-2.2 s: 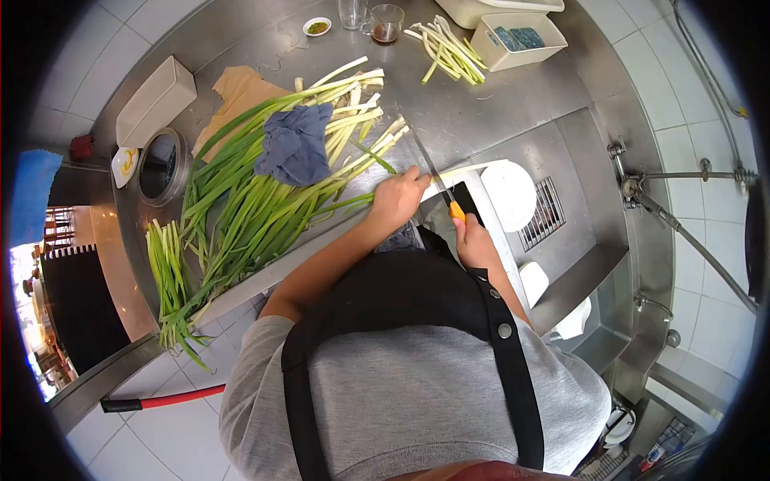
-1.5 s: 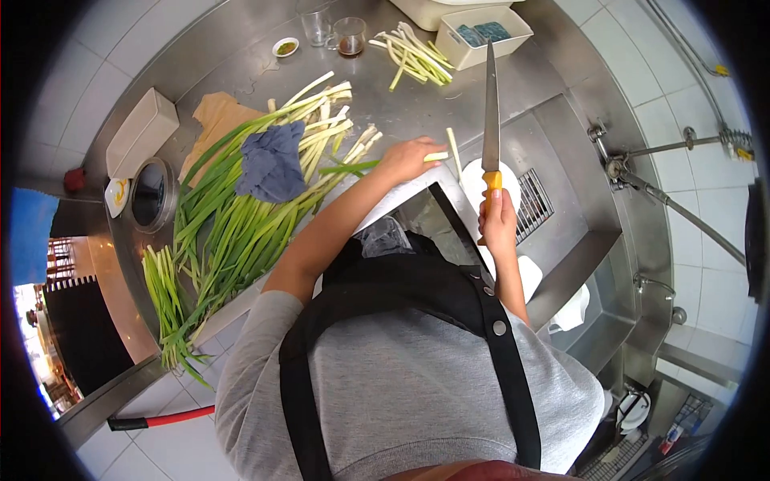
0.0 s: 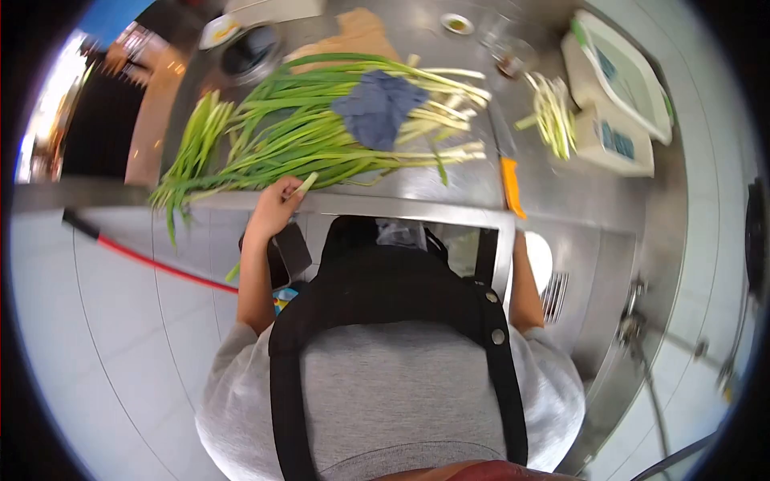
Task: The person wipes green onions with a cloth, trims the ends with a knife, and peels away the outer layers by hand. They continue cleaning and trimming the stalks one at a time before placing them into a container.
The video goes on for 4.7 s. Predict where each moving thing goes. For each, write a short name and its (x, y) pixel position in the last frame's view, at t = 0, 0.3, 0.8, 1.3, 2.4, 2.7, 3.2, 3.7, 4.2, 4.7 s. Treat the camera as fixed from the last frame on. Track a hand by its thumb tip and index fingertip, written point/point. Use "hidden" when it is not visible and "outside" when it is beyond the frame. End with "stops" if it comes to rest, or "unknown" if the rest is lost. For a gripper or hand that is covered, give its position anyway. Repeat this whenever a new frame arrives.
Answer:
green onion: (274, 210) (176, 168) (186, 147) hidden hidden hidden hidden hidden hidden hidden
long green onion: hidden hidden hidden hidden (364, 53) (381, 72) (385, 104) (376, 110) (334, 113) (306, 92)
white onion stalk piece: hidden hidden hidden (582, 200) (520, 96) stops
left hand: (301, 192)/(299, 187) (200, 132)/(198, 131) (221, 110)/(212, 92) (261, 119)/(256, 102) (393, 62)/(396, 55) (429, 84)/(429, 71) (420, 104)/(413, 102) (420, 121)/(412, 110) (369, 119)/(360, 105) (333, 87)/(327, 91)
right hand: (496, 225)/(499, 234) (501, 247)/(504, 254) (488, 233)/(492, 239) (581, 212)/(579, 218) (506, 176)/(524, 175) (460, 92)/(446, 99) (440, 97)/(432, 104) (444, 115)/(453, 103) (606, 118)/(604, 108) (464, 128)/(485, 107)

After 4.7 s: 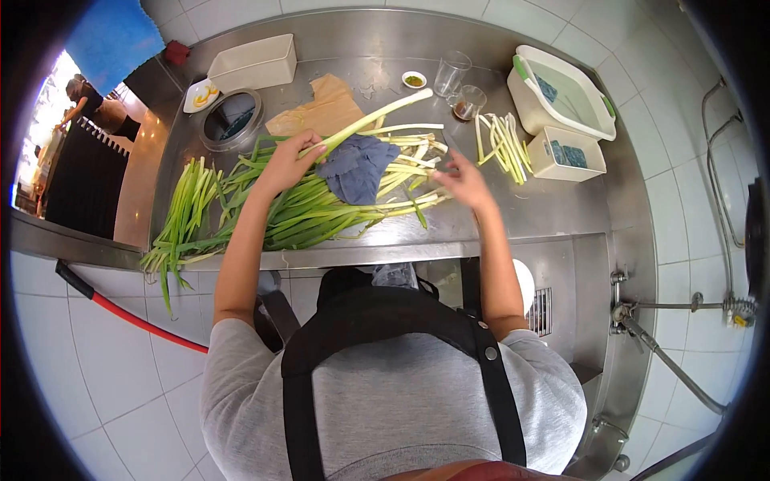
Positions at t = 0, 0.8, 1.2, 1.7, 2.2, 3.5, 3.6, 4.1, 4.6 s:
blue-grey cloth: (357, 167) (363, 156) (394, 140) (447, 127) (395, 150) (349, 184) stops
long green onion: (301, 154) (342, 143) (357, 167) (325, 184) (356, 189) (275, 198) (286, 201) (314, 201) (294, 205)
left hand: (324, 148)/(319, 152) (353, 141)/(354, 129) (374, 159)/(369, 154) (339, 177)/(335, 182) (360, 175)/(363, 187) (272, 192)/(279, 207) (284, 194)/(291, 210) (318, 196)/(319, 209) (299, 201)/(300, 214)
right hand: (435, 172)/(450, 152) (372, 142)/(372, 115) (406, 122)/(410, 116) (474, 111)/(470, 103) (409, 139)/(411, 123) (396, 102)/(392, 96) (390, 110)/(384, 103) (418, 122)/(415, 128) (519, 117)/(513, 122)

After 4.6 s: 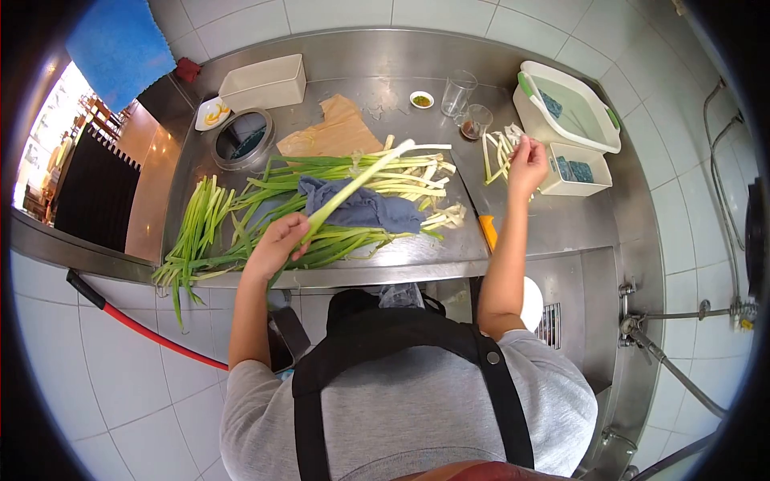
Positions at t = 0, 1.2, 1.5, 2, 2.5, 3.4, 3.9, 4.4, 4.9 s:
blue-grey cloth: (361, 207) (361, 207) (361, 207) (361, 207) (343, 207) (409, 174) (386, 213) (371, 201) (467, 147)
long green onion: (307, 227) (310, 205) (309, 210) (295, 203) (302, 191) (285, 177) (344, 172) (352, 196) (353, 201)
left hand: (311, 224)/(312, 236) (319, 211)/(319, 201) (320, 215)/(319, 205) (304, 207)/(300, 198) (312, 192)/(308, 184) (292, 175)/(290, 174) (359, 169)/(355, 167) (377, 190)/(373, 182) (360, 204)/(357, 202)
right hand: (524, 137)/(518, 142) (437, 207)/(449, 195) (442, 192)/(452, 186) (450, 214)/(473, 187) (366, 199)/(378, 180) (463, 162)/(453, 141) (393, 174)/(378, 179) (379, 186)/(370, 175) (485, 129)/(479, 122)

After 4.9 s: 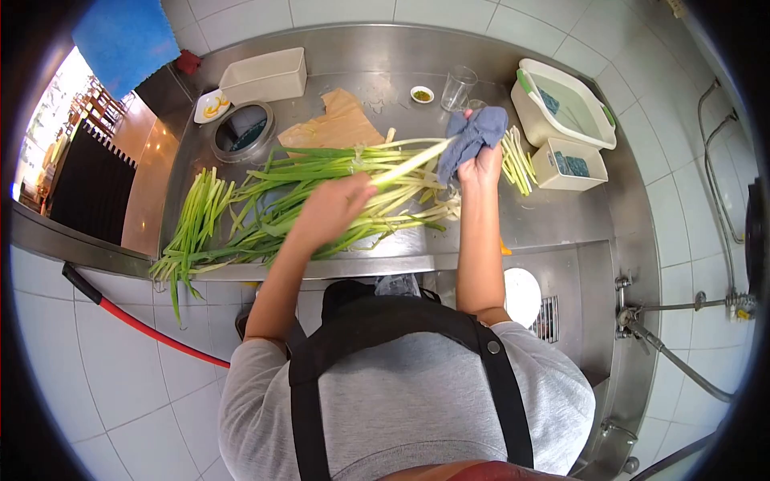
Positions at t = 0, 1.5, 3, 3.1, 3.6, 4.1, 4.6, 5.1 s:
knife with orange handle: (504, 249) (528, 237) (479, 247) (479, 245) (474, 237) (475, 226) (507, 230) (557, 248)
blue-grey cloth: (472, 138) (359, 189) stops
long green onion: (361, 189) (414, 246) (406, 246) (406, 245) (405, 246) (395, 239) (367, 208) (372, 207)
white onion stalk piece: hidden hidden hidden hidden hidden (486, 258) (464, 257) (498, 245)
left hand: (370, 190)/(365, 189) (439, 251)/(435, 245) (454, 259)/(454, 256) (455, 259)/(454, 256) (453, 260)/(454, 256) (450, 252)/(450, 246) (453, 221)/(459, 195) (476, 231)/(485, 228)
right hand: (489, 121)/(483, 114) (517, 276)/(504, 283) (473, 292)/(475, 303) (472, 294)/(475, 303) (468, 278)/(472, 289) (466, 261)/(461, 273) (488, 256)/(473, 267) (528, 284)/(512, 289)

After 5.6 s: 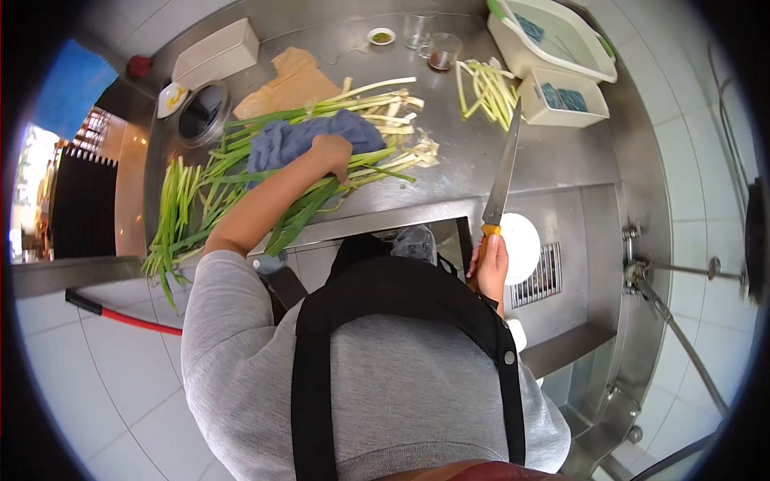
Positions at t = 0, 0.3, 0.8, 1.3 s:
knife with orange handle: (500, 192) (469, 158) (412, 145) (429, 151)
long green onion: (325, 178) (275, 159) (118, 180) (160, 217)
left hand: (345, 181)/(336, 160) (299, 155)/(298, 140) (133, 158)/(121, 156) (181, 170)/(165, 151)
right hand: (496, 235)/(480, 239) (472, 202)/(459, 210) (422, 184)/(412, 196) (436, 188)/(428, 198)

